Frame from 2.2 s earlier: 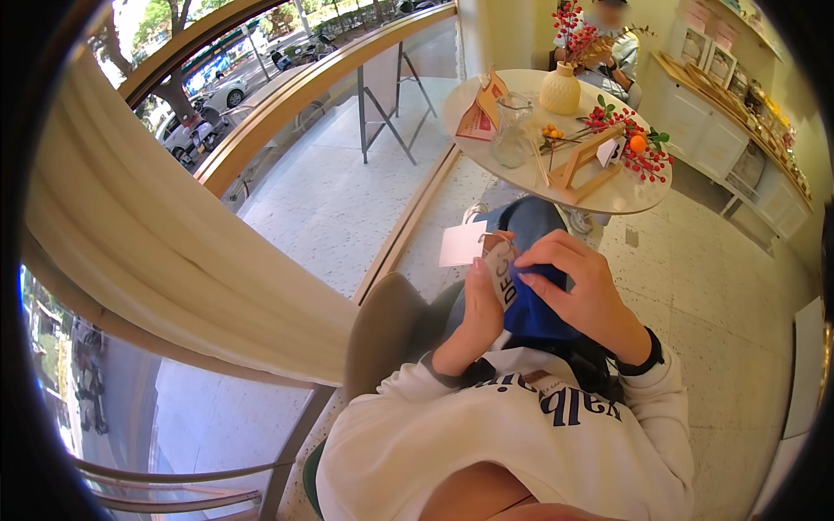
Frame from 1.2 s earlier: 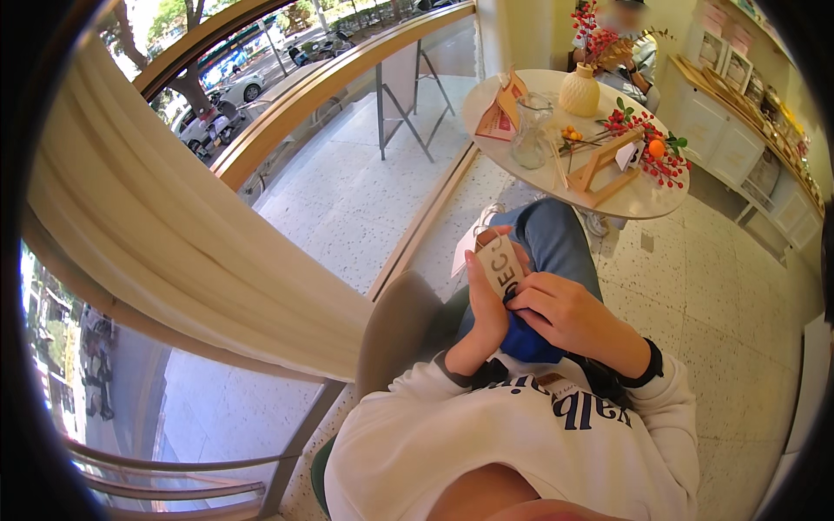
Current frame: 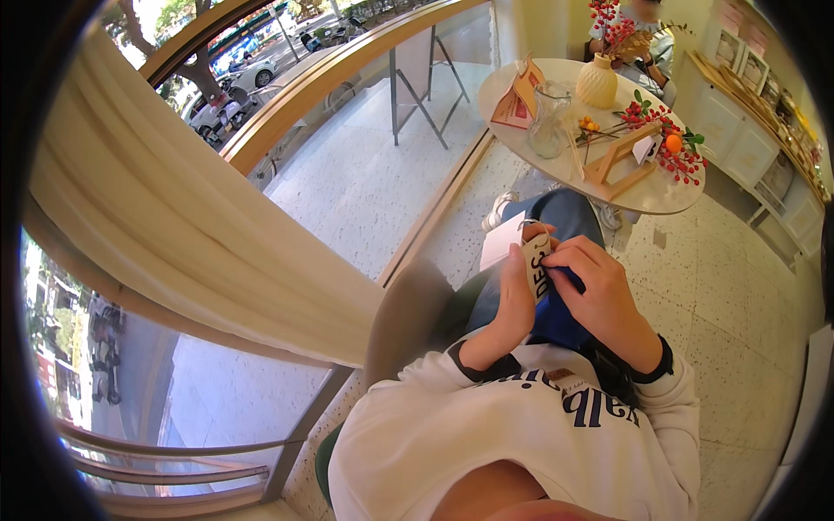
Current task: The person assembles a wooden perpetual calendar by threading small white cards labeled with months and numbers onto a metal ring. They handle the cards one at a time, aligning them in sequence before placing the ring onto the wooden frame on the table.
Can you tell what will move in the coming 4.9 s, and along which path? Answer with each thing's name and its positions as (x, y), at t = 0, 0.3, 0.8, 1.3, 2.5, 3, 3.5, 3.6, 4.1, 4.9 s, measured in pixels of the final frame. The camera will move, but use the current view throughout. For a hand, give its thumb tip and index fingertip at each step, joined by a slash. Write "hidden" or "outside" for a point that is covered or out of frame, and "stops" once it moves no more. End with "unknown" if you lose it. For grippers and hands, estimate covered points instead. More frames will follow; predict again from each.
white month cards on a metal ring: (534, 264) (526, 262) (539, 269) (534, 250) (537, 265) (544, 271) (567, 294) (570, 303) (552, 277) (534, 252)
blue cloth: (555, 310) (551, 312) (563, 302) (553, 315) (557, 323) (581, 285) (628, 268) (623, 275) (608, 269) (537, 246)
left hand: (505, 242)/(546, 230) (493, 239)/(540, 226) (515, 247)/(555, 232) (514, 244)/(555, 233) (511, 223)/(556, 230) (517, 224)/(566, 238) (564, 248)/(600, 289) (571, 260)/(602, 306) (533, 225)/(584, 251) (514, 245)/(550, 235)
right hand: (554, 275)/(553, 267) (554, 276)/(554, 265) (560, 261)/(561, 249) (542, 276)/(543, 267) (536, 308)/(559, 273) (582, 271)/(587, 261) (594, 189)/(600, 187) (580, 207)/(589, 205) (604, 230)/(612, 199) (551, 281)/(540, 249)

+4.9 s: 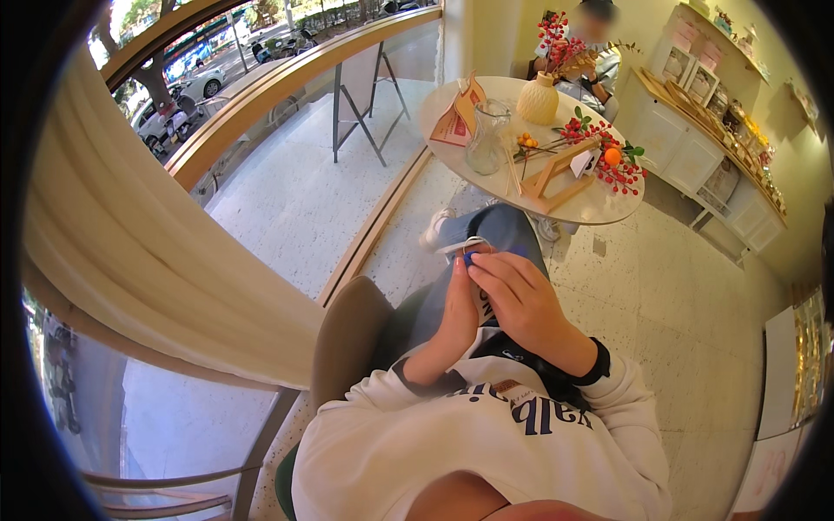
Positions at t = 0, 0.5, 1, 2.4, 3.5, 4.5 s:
white month cards on a metal ring: (474, 267) (459, 253) (445, 255) (439, 266) (440, 269) (452, 277)
blue cloth: (477, 260) (487, 316) (470, 317) (477, 322) (469, 336) (487, 317)
left hand: (453, 261)/(489, 249) (440, 259)/(476, 240) (417, 254)/(453, 236) (397, 243)/(437, 229) (397, 255)/(440, 237) (430, 283)/(468, 249)
right hand: (492, 294)/(480, 264) (486, 300)/(470, 280) (466, 298)/(458, 292) (489, 313)/(483, 304) (463, 320)/(456, 314) (480, 287)/(478, 277)

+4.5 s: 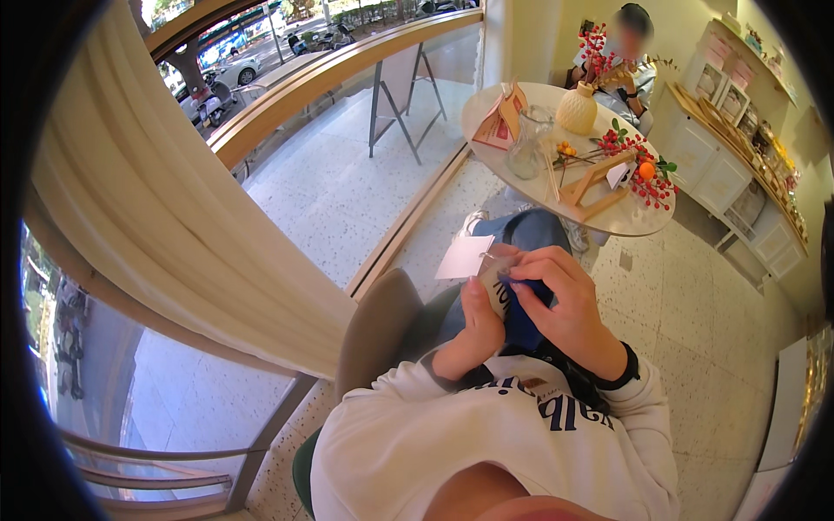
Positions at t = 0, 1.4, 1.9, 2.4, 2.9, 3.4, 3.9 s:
white month cards on a metal ring: (491, 274) (510, 264) (507, 266) (499, 257) (485, 268) (499, 267) (493, 264)
blue cloth: (524, 315) (540, 318) (530, 325) (526, 328) (512, 335) stops
left hand: (471, 278)/(508, 248) (507, 271)/(539, 259) (488, 261)/(526, 251) (489, 256)/(526, 246) (447, 241)/(492, 231) (469, 246)/(512, 239) (465, 249)/(511, 245)
right hand: (519, 286)/(519, 275) (533, 287)/(533, 277) (526, 293)/(529, 284) (522, 293)/(521, 283) (511, 311)/(512, 304) (511, 301)/(513, 297) (506, 296)/(502, 288)

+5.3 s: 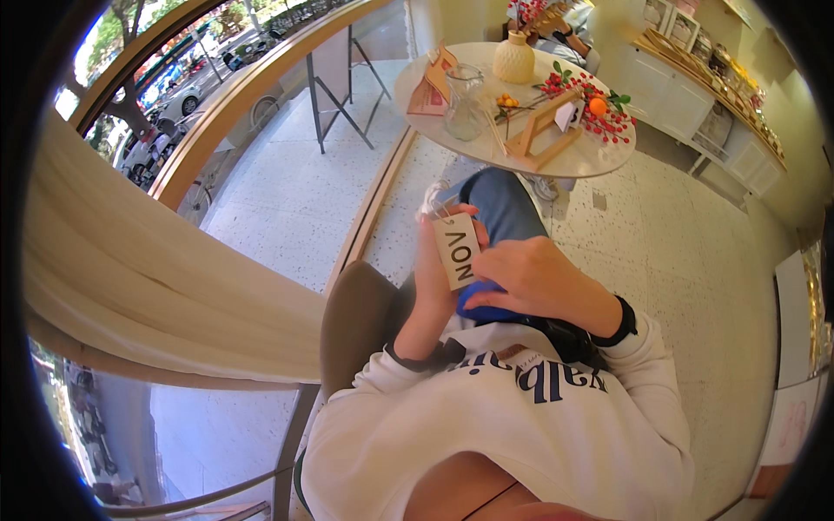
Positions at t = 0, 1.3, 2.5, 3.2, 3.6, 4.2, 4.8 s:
white month cards on a metal ring: (457, 249) (471, 255) (510, 271) (497, 273) (483, 249) (468, 266) (475, 278)
blue cloth: (483, 303) (505, 275) (560, 253) (558, 258) (516, 276) (527, 278) (527, 276)
left hand: (415, 210)/(465, 207) (428, 212)/(484, 212) (493, 232)/(540, 263) (484, 221)/(533, 255) (447, 209)/(494, 218) (464, 217)/(497, 250) (468, 230)/(507, 257)
right hand: (476, 300)/(488, 275) (496, 295)/(501, 257) (556, 170)/(564, 170) (551, 188)/(541, 184) (517, 243)/(511, 233) (534, 232)/(528, 224) (497, 256)/(501, 222)

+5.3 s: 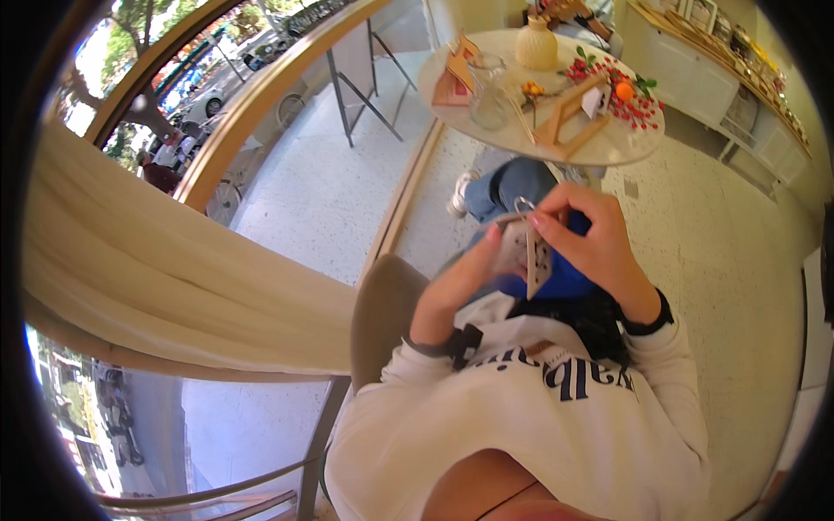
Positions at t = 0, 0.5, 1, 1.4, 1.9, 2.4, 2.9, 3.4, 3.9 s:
white month cards on a metal ring: (528, 251) (519, 259) (519, 259) (502, 234) (498, 228) (521, 250) (523, 242) (530, 263) (509, 232)
blue cloth: (560, 271) (546, 281) (549, 283) (541, 281) (537, 277) (553, 279) (556, 278) (561, 281) (547, 281)
left hand: (493, 221)/(531, 224) (486, 247)/(516, 197) (493, 222)/(519, 206) (518, 234)/(511, 184) (515, 230)/(499, 177) (541, 261)/(527, 197) (542, 263)/(537, 210) (540, 261)/(541, 229) (531, 245)/(505, 190)
right hand: (535, 218)/(542, 219) (511, 222)/(521, 223) (510, 220)/(518, 217) (514, 215)/(519, 210) (510, 210)/(517, 208) (522, 216)/(535, 222) (530, 215)/(545, 224) (536, 231)/(550, 230) (529, 231)/(542, 232)

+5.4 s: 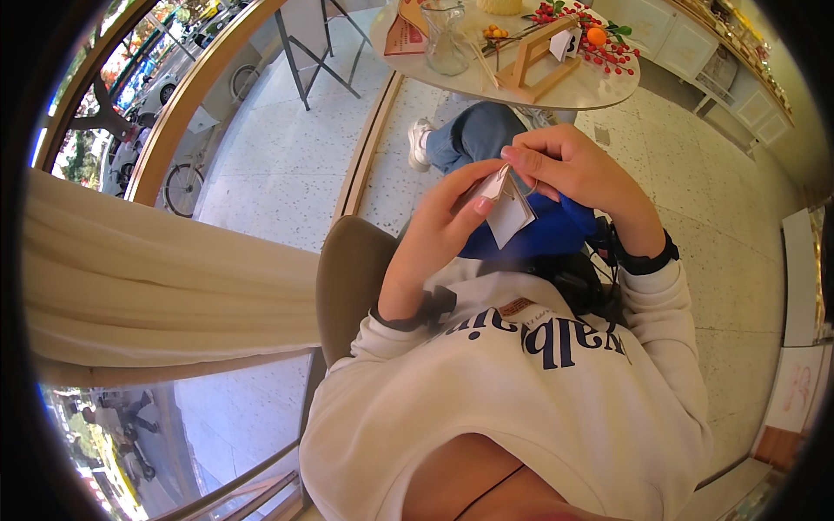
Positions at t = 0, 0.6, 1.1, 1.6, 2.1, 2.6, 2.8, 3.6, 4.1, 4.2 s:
white month cards on a metal ring: (503, 206) (499, 205) (501, 205) (499, 200) (504, 193) (491, 188) (493, 194) (472, 178) (459, 188) (456, 192)
blue cloth: (547, 228) (547, 233) (547, 222) (538, 225) (547, 208) (525, 202) (536, 208) (538, 212) (527, 220) (525, 229)
left hand: (503, 209)/(500, 167) (503, 224)/(490, 168) (496, 225)/(485, 170) (482, 204)/(490, 181) (509, 205)/(494, 164) (516, 207)/(489, 159) (516, 212)/(492, 168) (423, 147)/(484, 148) (415, 144)/(469, 136) (421, 148)/(474, 139)
right hand: (505, 156)/(532, 188) (506, 157)/(533, 187) (491, 165)/(522, 179) (476, 157)/(502, 173) (485, 144)/(501, 152) (486, 156)/(506, 150) (484, 160)/(501, 156) (503, 128)/(503, 133) (523, 163)/(517, 152) (507, 166)/(507, 161)

